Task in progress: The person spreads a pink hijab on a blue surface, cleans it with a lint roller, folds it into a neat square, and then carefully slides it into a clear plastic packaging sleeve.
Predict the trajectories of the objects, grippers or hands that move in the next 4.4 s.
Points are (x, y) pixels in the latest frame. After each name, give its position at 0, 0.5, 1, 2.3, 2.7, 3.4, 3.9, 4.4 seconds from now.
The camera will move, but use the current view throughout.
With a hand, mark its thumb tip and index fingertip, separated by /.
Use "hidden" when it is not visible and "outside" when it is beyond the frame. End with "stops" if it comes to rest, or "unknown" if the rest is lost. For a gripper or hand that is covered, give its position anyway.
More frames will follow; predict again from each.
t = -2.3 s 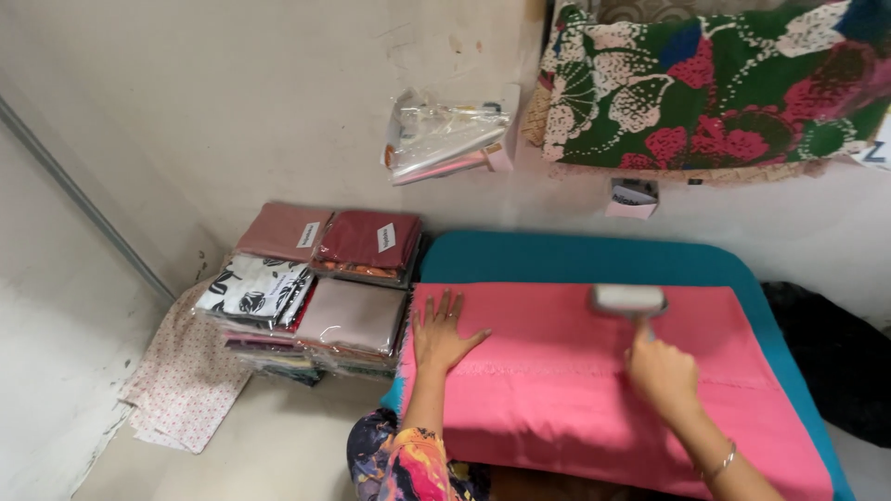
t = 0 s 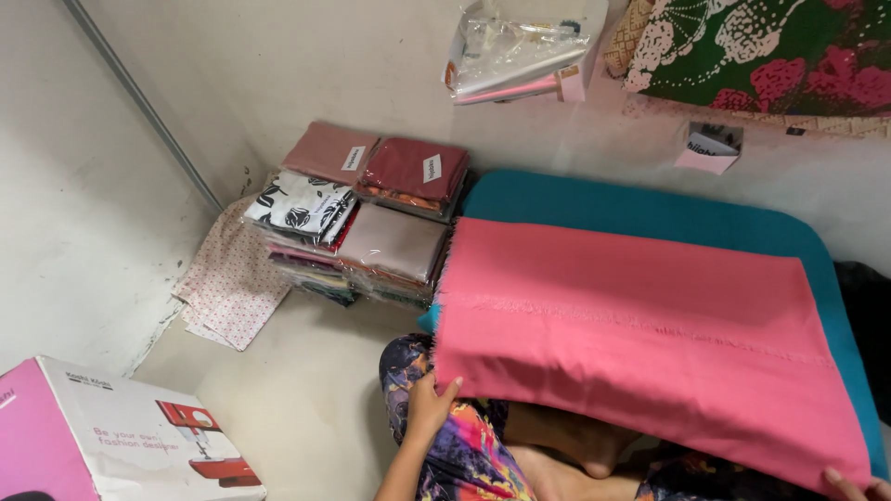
pink hijab: (640, 338) (634, 338) (652, 281) (641, 277) (681, 292) (651, 314) stops
left hand: (459, 378)/(439, 395) (430, 403)/(448, 364) (451, 254)/(459, 244) (478, 226)/(474, 227) (457, 245)/(461, 237) (583, 292)/(580, 280) (526, 264)/(527, 250) (509, 243)/(503, 245)

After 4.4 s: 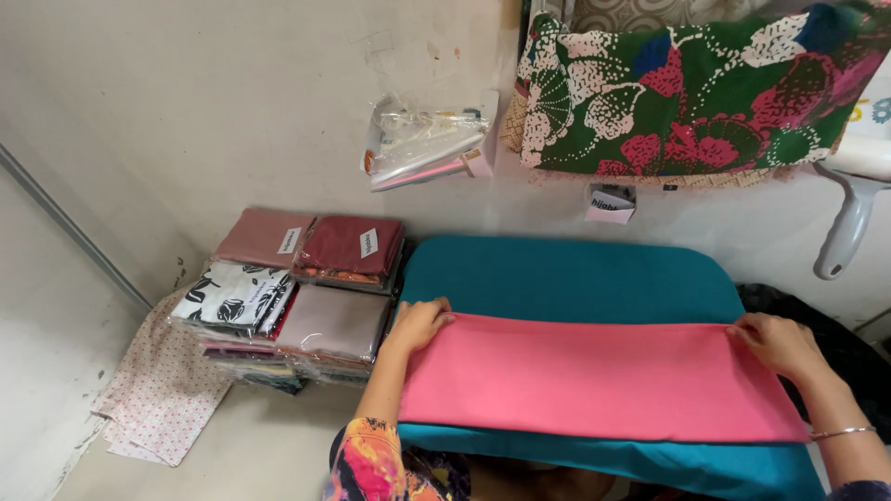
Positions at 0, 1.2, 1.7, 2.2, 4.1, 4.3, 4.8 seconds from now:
gray-handled lint roller: (860, 192) (860, 192) (866, 203) hidden outside (874, 178) (827, 264)
left hand: (452, 316)/(447, 318) (491, 357)/(488, 326) (464, 341)/(461, 315) (470, 352)/(466, 323) (475, 358)/(457, 321) (475, 355)/(457, 322) (607, 393)/(604, 354)
right hand: (731, 328)/(732, 334) (639, 349)/(655, 312) (828, 215)/outside unknown

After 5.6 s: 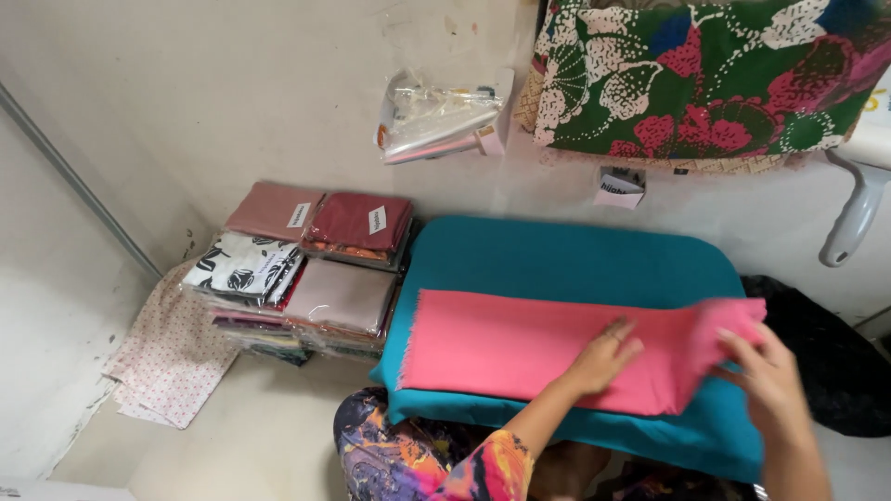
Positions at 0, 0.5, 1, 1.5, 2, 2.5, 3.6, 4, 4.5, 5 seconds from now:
pink hijab: (592, 351) (500, 338) (500, 336) (494, 343) (497, 341) (492, 339) (490, 341) (487, 337) (612, 400) (586, 363)
left hand: (626, 341)/(627, 317) (452, 315)/(466, 312) (437, 303)/(444, 293) (426, 312)/(421, 303) (420, 316)/(409, 296) (516, 362)/(504, 321) (556, 396)/(565, 367) (532, 367)/(549, 339) (568, 312)/(591, 306) (544, 414)/(563, 371)
right hand: (717, 336)/(718, 329) (549, 390)/(540, 348) (563, 388)/(561, 352) (536, 342)/(541, 311) (539, 374)/(547, 327) (575, 395)/(569, 374) (593, 384)/(595, 365) (598, 382)/(600, 362) (654, 362)/(669, 330) (614, 435)/(610, 377)

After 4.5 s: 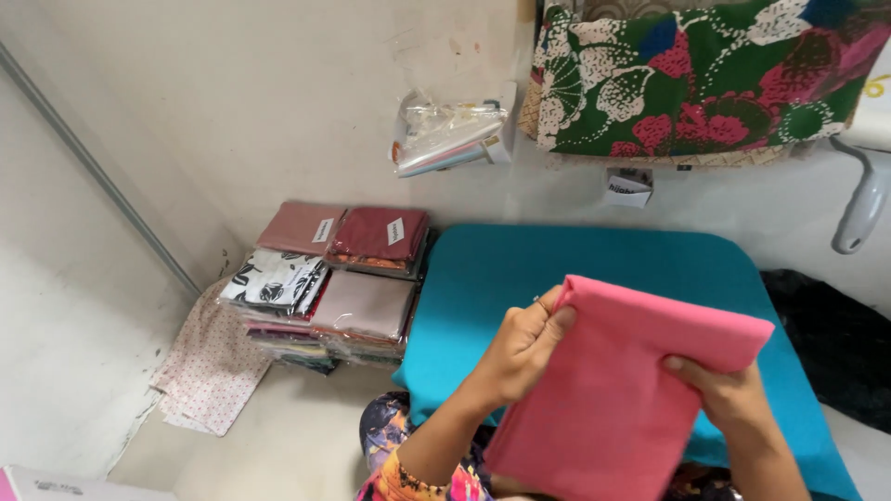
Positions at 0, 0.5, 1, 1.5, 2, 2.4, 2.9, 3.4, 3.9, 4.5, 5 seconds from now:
pink hijab: (620, 390) (601, 363) (603, 356) (605, 339) (615, 318) (604, 322) (606, 329) (618, 315) (646, 376) (638, 372) (636, 372)
left hand: (569, 304)/(593, 300) (562, 414)/(580, 372) (548, 407)/(568, 393) (568, 349)/(547, 360) (582, 303)/(574, 311) (563, 303)/(560, 301) (563, 299)/(550, 294) (582, 300)/(577, 297) (605, 331)/(594, 329) (605, 335)/(592, 323) (579, 291)/(583, 268)
right hand: (666, 357)/(681, 326) (634, 434)/(627, 376) (658, 424)/(640, 397) (638, 418)/(625, 368) (654, 322)/(644, 324) (640, 307)/(640, 313) (639, 302)/(642, 309) (658, 296)/(658, 301) (693, 345)/(697, 351) (677, 342)/(687, 351) (617, 370)/(623, 331)

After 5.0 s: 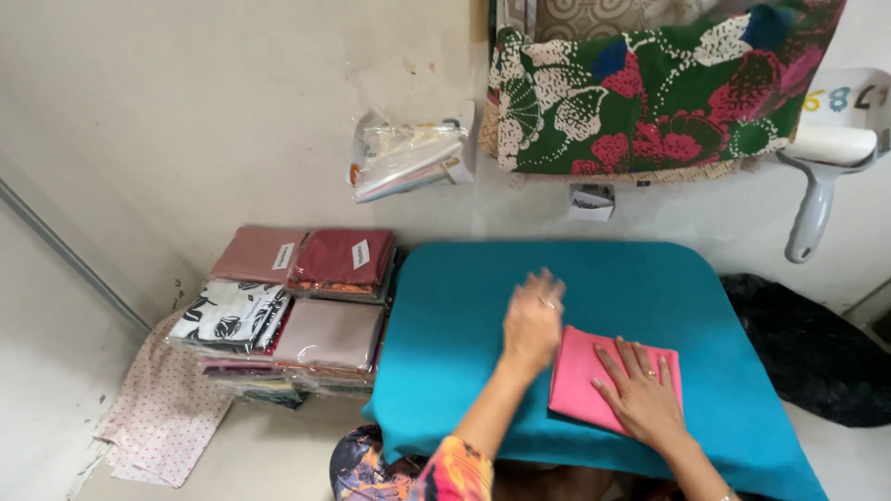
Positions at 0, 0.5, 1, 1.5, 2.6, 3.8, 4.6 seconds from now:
clear plastic sleeve: hidden hidden (422, 142) (449, 98) (518, 286) (452, 320) (457, 339)
left hand: (555, 306)/(557, 282) (411, 171)/(425, 173) (406, 119)/(411, 122) (403, 104)/(412, 108) (511, 297)/(463, 243) (522, 372)/(496, 374) (560, 367)/(567, 351)
right hand: (595, 382)/(599, 343) (594, 380)/(599, 342) (595, 382)/(599, 344) (591, 383)/(596, 346) (551, 267)/(542, 269) (613, 370)/(612, 349) (664, 384)/(639, 346)

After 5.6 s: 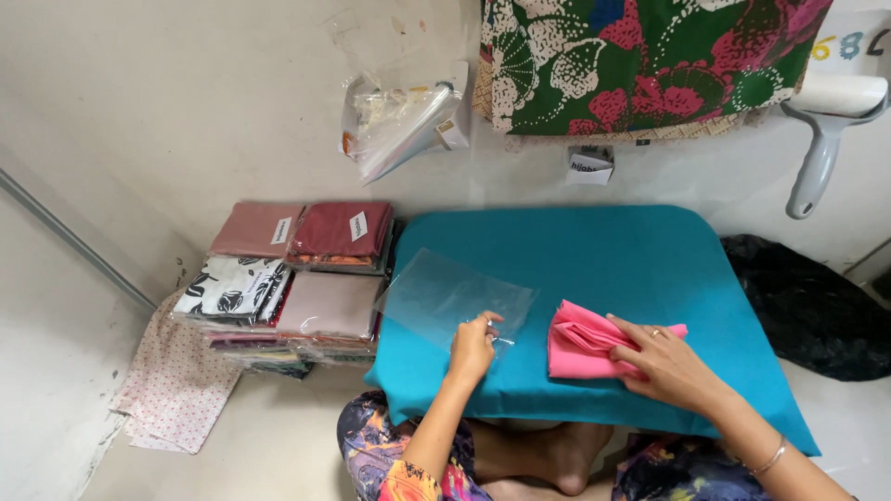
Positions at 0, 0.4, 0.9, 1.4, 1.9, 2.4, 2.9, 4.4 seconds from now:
pink hijab: (610, 345) (644, 322) (692, 345) (666, 364) (669, 382) (674, 391) (690, 393) (616, 397)
clear plastic sleeve: (457, 303) (463, 307) (476, 275) (481, 296) (467, 285) (508, 291) (496, 296) (522, 318)
left hand: (485, 338)/(501, 324) (506, 333)/(514, 322) (470, 277)/(475, 274) (472, 293)/(469, 285) (463, 316)/(459, 302) (533, 332)/(568, 334) (505, 339)/(503, 325) (542, 376)/(563, 353)
right hand: (622, 374)/(619, 361) (664, 334)/(659, 323) (720, 355)/(714, 348) (689, 373)/(683, 368) (690, 388)/(684, 385) (694, 398)/(688, 394) (714, 400)/(708, 394) (635, 415)/(639, 413)

